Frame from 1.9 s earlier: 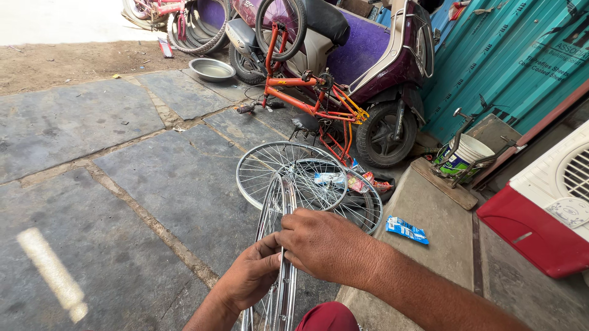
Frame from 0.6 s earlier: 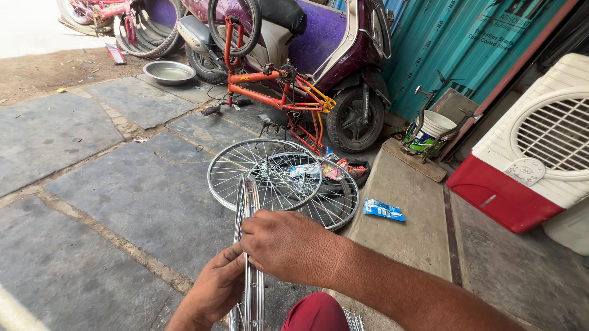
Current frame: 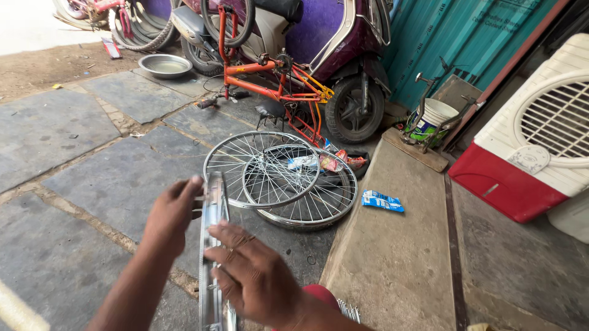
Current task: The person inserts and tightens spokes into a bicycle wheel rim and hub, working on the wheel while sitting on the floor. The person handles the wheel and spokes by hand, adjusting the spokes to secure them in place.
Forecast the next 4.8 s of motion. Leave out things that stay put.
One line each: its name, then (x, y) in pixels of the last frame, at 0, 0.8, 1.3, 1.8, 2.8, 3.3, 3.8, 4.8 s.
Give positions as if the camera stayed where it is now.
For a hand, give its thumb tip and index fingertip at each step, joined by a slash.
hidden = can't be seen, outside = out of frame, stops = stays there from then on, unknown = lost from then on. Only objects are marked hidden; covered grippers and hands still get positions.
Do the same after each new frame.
silver spoked bicycle wheel: (215, 256) (206, 285) (218, 282) (214, 276) (223, 258) (228, 252) (244, 242) (234, 247)
left hand: (201, 181)/(206, 189) (184, 193)/(197, 194) (199, 272)/(211, 257) (198, 274)/(208, 253) (219, 264)/(220, 249) (232, 245)/(233, 239) (251, 270)/(248, 241) (251, 270)/(249, 244)
right hand: (214, 272)/(214, 253) (237, 260)/(245, 277) (221, 255)/(223, 250) (210, 241)/(211, 238) outside/(391, 319) unknown

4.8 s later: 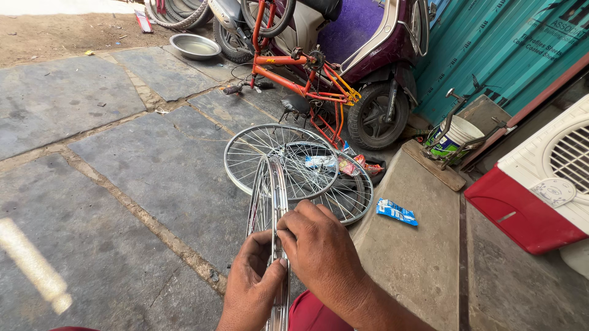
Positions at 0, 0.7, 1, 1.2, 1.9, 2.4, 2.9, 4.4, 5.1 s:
silver spoked bicycle wheel: (271, 239) (263, 246) (261, 245) (260, 243) (262, 243) (263, 242) (262, 243) (260, 239) (227, 254)
left hand: (283, 264)/(281, 238) (267, 245)/(277, 233) (266, 240)/(278, 230) (264, 240)/(278, 230) (266, 241)/(279, 228) (267, 241)/(279, 228) (266, 240)/(281, 231) (256, 232)/(273, 233) (243, 159)/(254, 161)
right hand: (280, 234)/(287, 229) (269, 250)/(273, 234) (269, 254)/(271, 235) (270, 250)/(268, 234) (271, 248)/(270, 235) (270, 247)/(270, 235) (274, 255)/(277, 240) (260, 250)/(270, 239) (348, 303)/(352, 292)

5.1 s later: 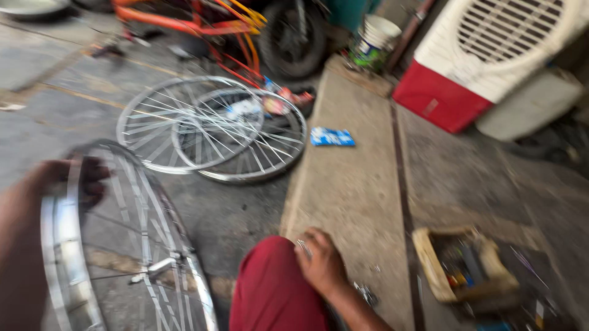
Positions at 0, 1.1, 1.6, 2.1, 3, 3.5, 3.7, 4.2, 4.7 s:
silver spoked bicycle wheel: (138, 257) (178, 245) (159, 255) (156, 245) (148, 236) (152, 233) stops
left hand: (108, 142)/(127, 139) (195, 274)/(186, 243) (196, 278)/(185, 240) (175, 261)/(189, 240) (172, 246)/(190, 229) (177, 242)/(197, 223) (177, 242)/(202, 223) (174, 241)/(196, 224) (178, 245)/(197, 222)
right hand: (298, 247)/(299, 235) (276, 232)/(274, 221) (171, 250)/(177, 241) (172, 261)/(175, 247) (177, 259)/(175, 240) (175, 261)/(177, 239) (182, 258)/(182, 242) (179, 258)/(179, 240) (181, 257)/(184, 243)

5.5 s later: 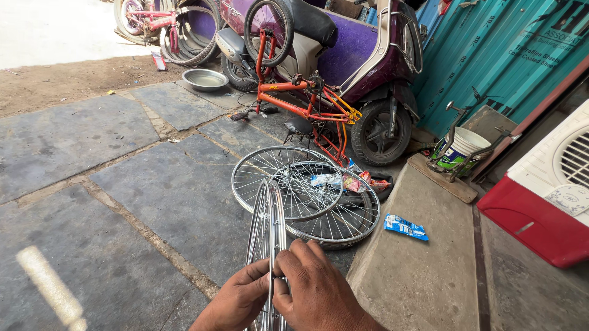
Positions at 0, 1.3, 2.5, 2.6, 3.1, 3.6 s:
silver spoked bicycle wheel: (268, 256) (249, 274) (321, 210) (343, 197) (395, 283) (436, 272)
left hand: (268, 275)/(285, 267) (239, 304)/(240, 267) (230, 231)/(226, 215) (238, 221)/(235, 209) (340, 307)/(320, 296) (328, 314)/(324, 310)
right hand: (278, 283)/(284, 272) (273, 267)/(271, 269) (349, 211)/(348, 215) (376, 200)/(376, 204) (408, 254)/(413, 260) (440, 251)/(444, 251)

